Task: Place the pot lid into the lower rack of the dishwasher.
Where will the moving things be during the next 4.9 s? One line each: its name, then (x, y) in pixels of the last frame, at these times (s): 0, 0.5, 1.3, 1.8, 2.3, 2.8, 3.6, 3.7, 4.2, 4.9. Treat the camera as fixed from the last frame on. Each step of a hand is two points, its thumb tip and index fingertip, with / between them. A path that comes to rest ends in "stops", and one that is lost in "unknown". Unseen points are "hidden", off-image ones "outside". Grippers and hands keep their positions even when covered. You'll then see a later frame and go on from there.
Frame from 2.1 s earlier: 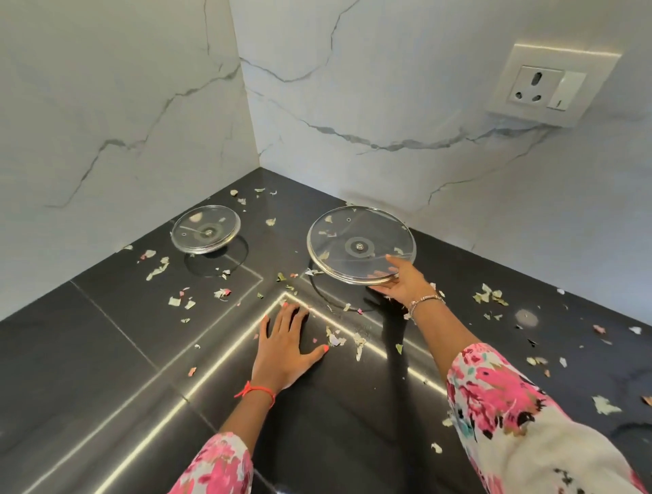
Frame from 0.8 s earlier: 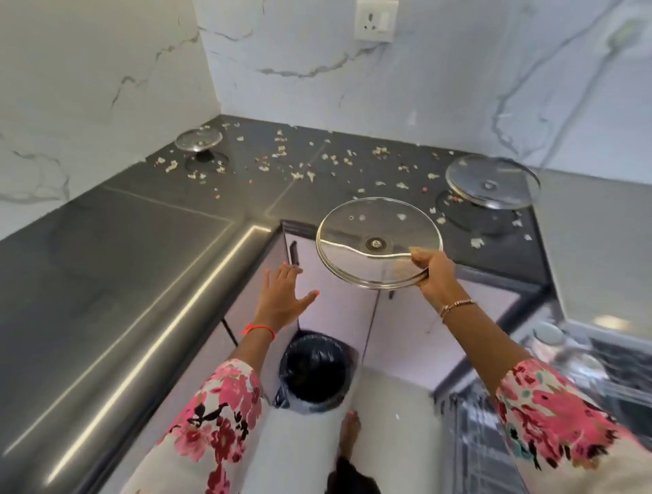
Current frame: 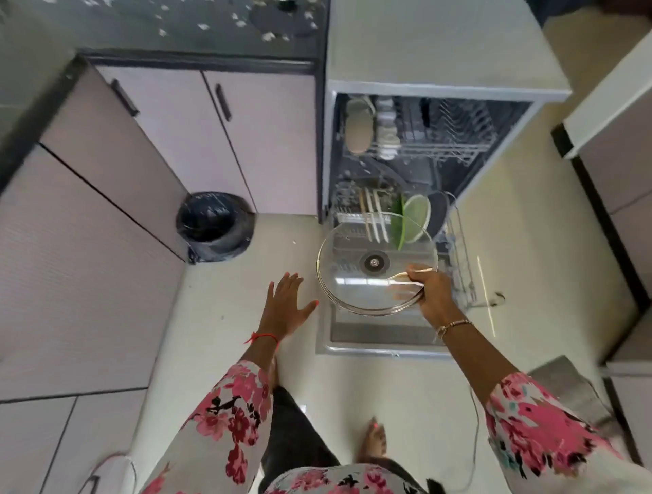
medium glass pot lid: (376, 263) (459, 296) (448, 262) (439, 265) (430, 265) (423, 269) (421, 279) stops
left hand: (316, 298)/(300, 275) (403, 314)/(393, 290) (396, 298)/(398, 293) (393, 302)/(396, 298) (400, 301)/(397, 300) (400, 303)/(397, 296) (366, 229)/(337, 216) (339, 224)/(313, 208) (162, 183)/(138, 166) (51, 94)/(30, 78)
right hand: (406, 277)/(405, 270) (490, 314)/(487, 302) (463, 262)/(459, 262) (451, 257)/(452, 260) (439, 256)/(441, 258) (418, 266)/(431, 262) (383, 224)/(383, 214) (361, 215)/(361, 202) (187, 160)/(195, 148) (88, 70)/(102, 61)

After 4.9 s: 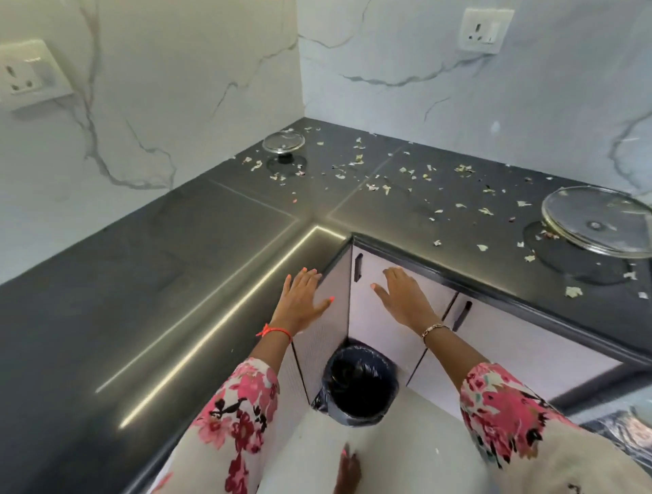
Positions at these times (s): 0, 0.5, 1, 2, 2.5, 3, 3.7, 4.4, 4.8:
large glass pot lid: (598, 222) (598, 222) (598, 222) (599, 224) (595, 315) outside outside outside outside
left hand: (330, 295)/(319, 270) (436, 235)/(430, 217) (521, 233)/(517, 217) (536, 226)/(528, 210) (486, 340)/(471, 310) outside outside outside outside
right hand: (375, 285)/(385, 272) (470, 234)/(485, 229) (635, 239)/outside (626, 245)/(624, 240) (634, 354)/(636, 342) outside outside outside outside

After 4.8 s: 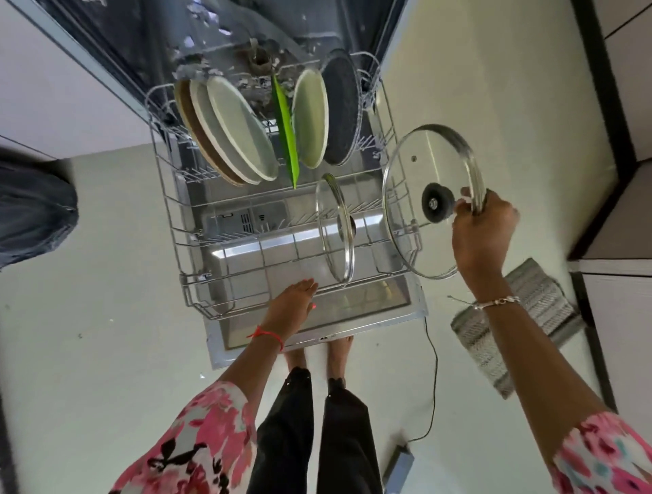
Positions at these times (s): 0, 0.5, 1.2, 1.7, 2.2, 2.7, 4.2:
large glass pot lid: (434, 202) (397, 208) (390, 203) (389, 204) (394, 204) (418, 200) (394, 204)
left hand: (313, 296)/(316, 273) (301, 297)/(315, 283) stops
right hand: (464, 202)/(458, 205) (415, 194)/(416, 197) (406, 190)/(407, 192) (401, 188)/(406, 191) (413, 193)/(413, 199) (439, 189)/(436, 193) (411, 189)/(408, 185)

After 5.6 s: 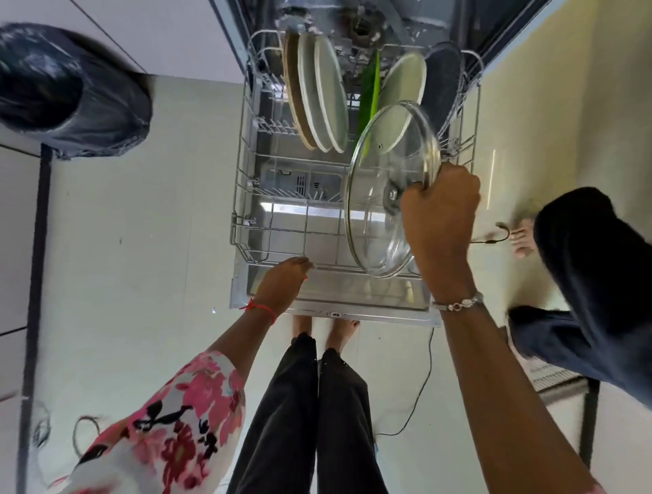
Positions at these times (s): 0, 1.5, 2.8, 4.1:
large glass pot lid: (391, 190) (348, 212) hidden hidden
left hand: (304, 275)/(312, 259) (292, 266)/(298, 255) unknown
right hand: (427, 178)/(430, 177) (355, 201)/(374, 195) unknown

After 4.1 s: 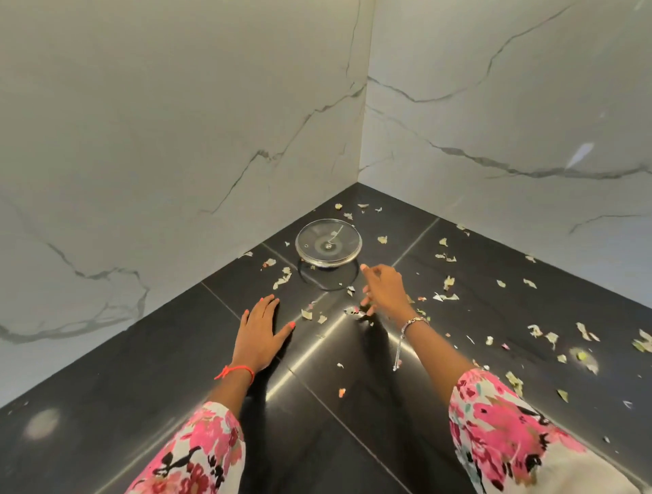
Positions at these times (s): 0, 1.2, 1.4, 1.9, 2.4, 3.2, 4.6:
small glass pot lid: (328, 243) (381, 297) (400, 358) outside hidden hidden outside
left hand: (292, 319)/(276, 295) (303, 351)/(280, 318) (316, 416)/(291, 370) outside unknown
right hand: (362, 266)/(366, 280) (390, 314)/(389, 306) (416, 380)/(414, 370) outside unknown

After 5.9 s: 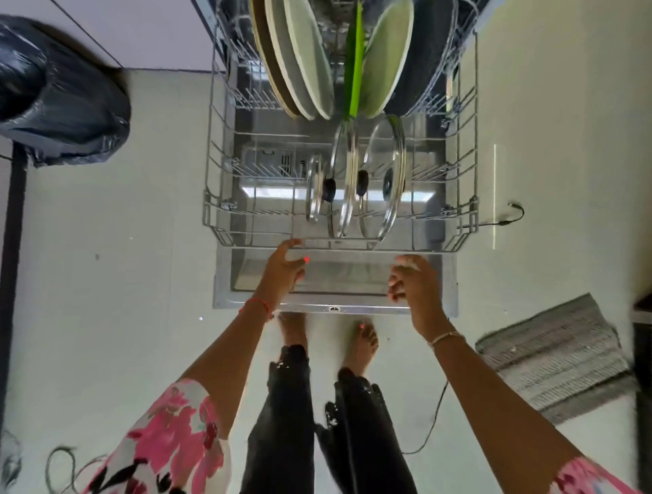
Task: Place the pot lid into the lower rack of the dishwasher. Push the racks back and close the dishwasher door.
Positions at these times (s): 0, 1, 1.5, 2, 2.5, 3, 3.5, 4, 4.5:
lower dishwasher wire rack: (343, 132) (343, 120) (350, 49) outside outside outside stops
dishwasher door: (338, 199) (338, 199) (338, 199) (338, 199) (338, 199) (338, 199) (338, 199) (340, 181) (341, 176)
left hand: (306, 259)/(305, 244) (308, 231)/(312, 231) (311, 130)/(316, 125) (312, 40)/(317, 38) (315, 2)/(320, 1) (310, 39)/(303, 34) (326, 263)/(312, 250) (307, 304)/(316, 300) (297, 302)/(305, 298)
right hand: (394, 269)/(392, 262) (370, 230)/(371, 238) (372, 126)/(372, 134) (378, 29)/(377, 37) outside/(377, 6) (367, 50)/(372, 55) (347, 259)/(364, 239) (365, 314)/(362, 310) (392, 320)/(381, 315)

